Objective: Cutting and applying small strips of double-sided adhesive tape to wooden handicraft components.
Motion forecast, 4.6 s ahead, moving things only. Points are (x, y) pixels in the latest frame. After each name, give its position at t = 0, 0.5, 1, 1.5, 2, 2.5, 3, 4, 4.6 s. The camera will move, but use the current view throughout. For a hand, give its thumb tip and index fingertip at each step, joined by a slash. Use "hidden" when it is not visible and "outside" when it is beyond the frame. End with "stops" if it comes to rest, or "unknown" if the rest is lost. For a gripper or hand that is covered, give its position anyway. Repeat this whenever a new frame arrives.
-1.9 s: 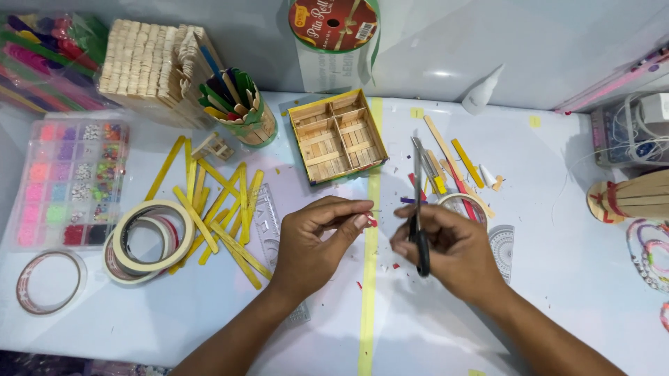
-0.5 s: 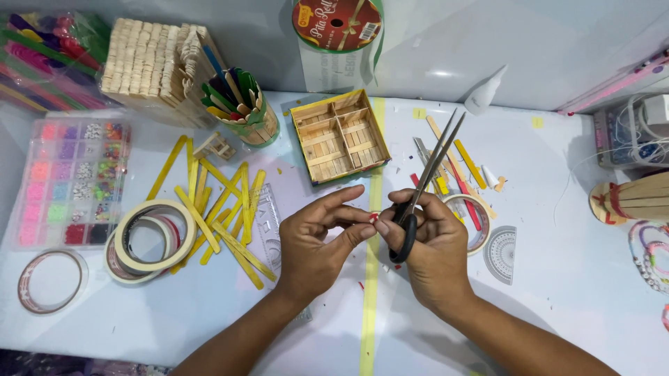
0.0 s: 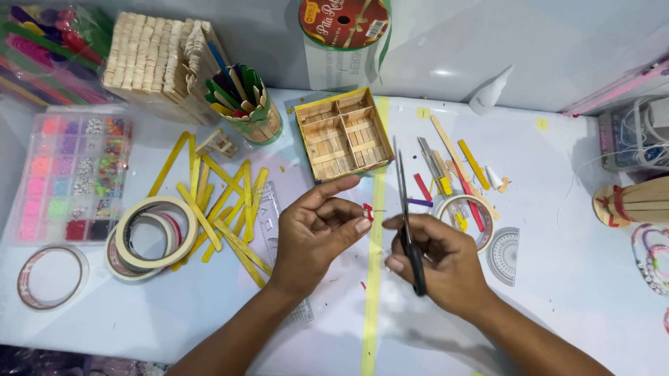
black-handled scissors: (407, 228) (398, 225) (383, 248) (375, 265) stops
small red craft piece: (368, 212) (329, 194) (343, 199) (335, 193) (347, 202) (346, 209) (349, 206) (360, 221) (361, 217)
yellow utility knife: (438, 175) (438, 175) (438, 175) (438, 175) (438, 165) (441, 163) (463, 148) (391, 207) (398, 195)
left hand: (369, 225)/(358, 182) (330, 199)/(319, 162) (343, 210)/(333, 171) (336, 203)/(322, 165) (348, 214)/(333, 169) (343, 221)/(336, 171) (348, 216)/(333, 175) (359, 229)/(352, 179) (352, 226)/(347, 175)
right hand: (387, 259)/(387, 226) (388, 253)/(403, 209) (400, 278)/(399, 221) (416, 234)/(412, 209) (441, 180)/(450, 167) (447, 182)/(453, 152) (479, 137)/(475, 128) (364, 217)/(364, 224) (373, 204)/(368, 204)

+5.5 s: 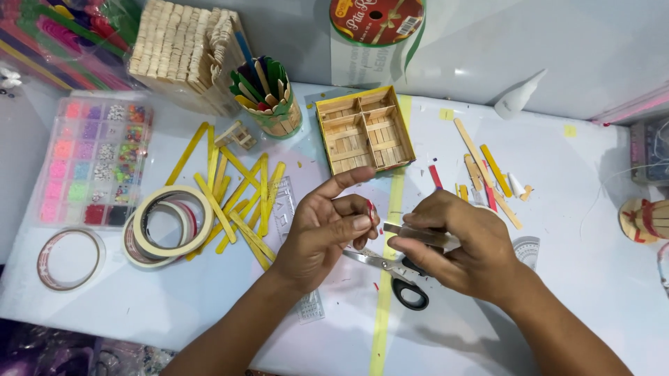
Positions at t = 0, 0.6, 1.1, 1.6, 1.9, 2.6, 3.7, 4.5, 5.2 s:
small red craft piece: (371, 211) (377, 220) (377, 221) (376, 222) (375, 221) (374, 223) (374, 225) (374, 221) (386, 225)
yellow utility knife: (423, 235) (400, 230) (397, 230) (395, 232) (396, 235) (395, 233) (392, 233) (412, 221) (436, 217)
left hand: (366, 223)/(373, 173) (375, 229)/(377, 179) (377, 231)/(381, 182) (377, 234)/(381, 182) (377, 232)/(380, 181) (376, 234)/(382, 183) (376, 235)/(382, 186) (371, 233)/(383, 204) (384, 232)/(377, 181)
right hand: (397, 242)/(410, 221) (395, 234)/(394, 219) (391, 234)/(392, 219) (389, 237)/(390, 221) (391, 242)/(389, 224) (393, 243)/(397, 216) (391, 244)/(392, 218) (415, 229)/(404, 211) (398, 224)/(400, 224)

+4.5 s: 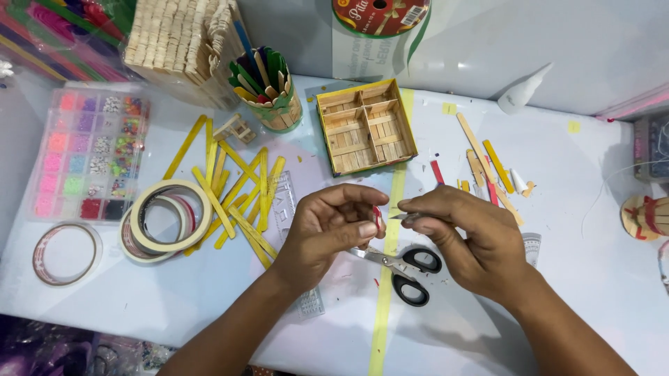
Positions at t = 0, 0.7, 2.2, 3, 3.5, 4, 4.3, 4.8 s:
small red craft piece: (376, 217) (388, 222) (385, 222) (394, 219) (379, 212) (379, 218) stops
yellow utility knife: (416, 218) (439, 214) (427, 218) (437, 209) (402, 223) (402, 230) (399, 233) (397, 233)
left hand: (373, 230)/(385, 200) (386, 228)/(379, 177) (386, 224)/(384, 191) (392, 224)/(388, 188) (374, 220)/(378, 172) (375, 229)/(381, 171) (375, 230)/(381, 171) (378, 232)/(385, 177)
right hand: (419, 226)/(407, 207) (401, 220)/(402, 220) (388, 219)/(396, 225) (405, 211)/(413, 221) (409, 228)/(393, 197) (395, 237)/(397, 216) stops

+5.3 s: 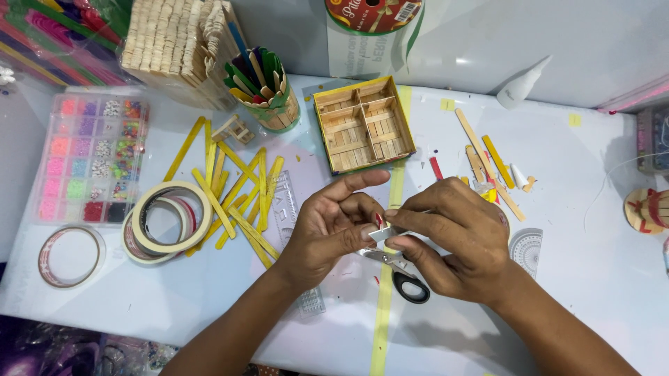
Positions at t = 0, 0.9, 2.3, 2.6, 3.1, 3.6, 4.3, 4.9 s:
small red craft piece: (378, 219) (380, 222) (382, 225) (381, 228) (379, 232) (380, 232) (368, 210) (375, 217)
yellow utility knife: (394, 231) (395, 232) (400, 229) (398, 232) (399, 236) (398, 238) (420, 213) (421, 219)
left hand: (375, 232)/(385, 176) (376, 233)/(388, 181) (377, 239)/(387, 214) (375, 232)/(384, 227) (379, 236)/(383, 233) (379, 235)/(382, 234) (364, 213)/(375, 211) (373, 221)/(384, 217)
right hand: (390, 238)/(391, 215) (391, 240)/(392, 217) (392, 243)/(402, 219) (392, 244)/(401, 222) (391, 248)/(403, 227) (393, 251)/(401, 229) (411, 216)/(403, 209) (399, 235)/(397, 214)

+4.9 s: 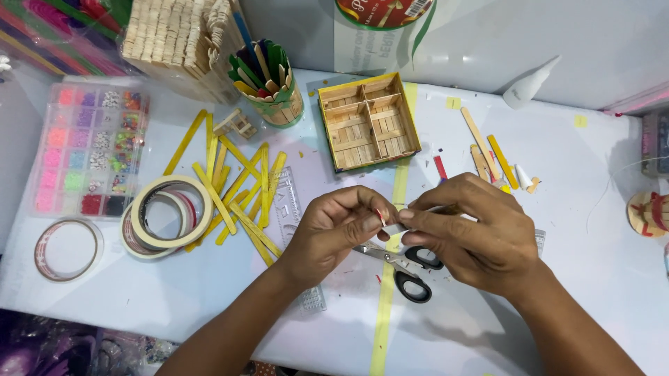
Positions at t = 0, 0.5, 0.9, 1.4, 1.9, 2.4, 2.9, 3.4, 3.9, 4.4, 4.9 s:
right hand: (405, 236)/(404, 215) (413, 228)/(405, 219) (409, 229)/(402, 220) (408, 232)/(399, 221) (409, 231)/(397, 220) stops

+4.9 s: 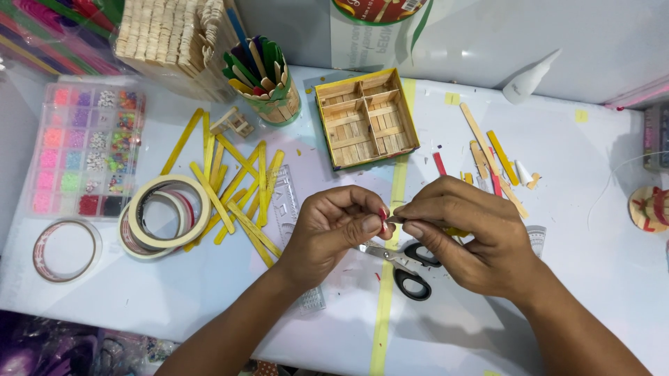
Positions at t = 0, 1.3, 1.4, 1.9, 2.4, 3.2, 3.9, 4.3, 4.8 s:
right hand: (410, 226)/(400, 217) (412, 228)/(395, 222) (410, 227)/(394, 221) (411, 225)/(390, 221) (419, 216)/(391, 217) (422, 215)/(391, 216) (406, 218)/(391, 216) (415, 214)/(391, 215) (414, 214)/(394, 213)

